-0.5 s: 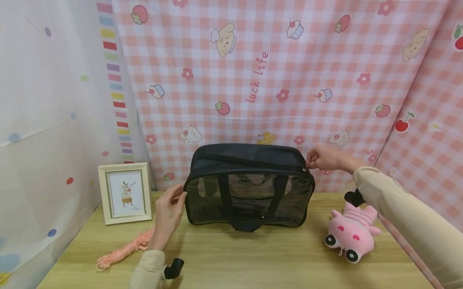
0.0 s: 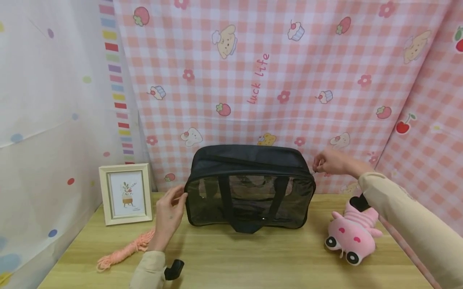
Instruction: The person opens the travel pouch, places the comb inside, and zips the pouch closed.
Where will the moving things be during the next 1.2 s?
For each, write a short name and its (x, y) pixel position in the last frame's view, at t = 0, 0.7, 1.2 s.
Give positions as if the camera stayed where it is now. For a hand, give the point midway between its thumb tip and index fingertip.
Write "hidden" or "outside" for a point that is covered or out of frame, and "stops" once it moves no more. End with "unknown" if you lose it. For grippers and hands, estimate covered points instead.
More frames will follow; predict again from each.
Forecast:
right hand: (310, 169) (312, 178) (310, 183)

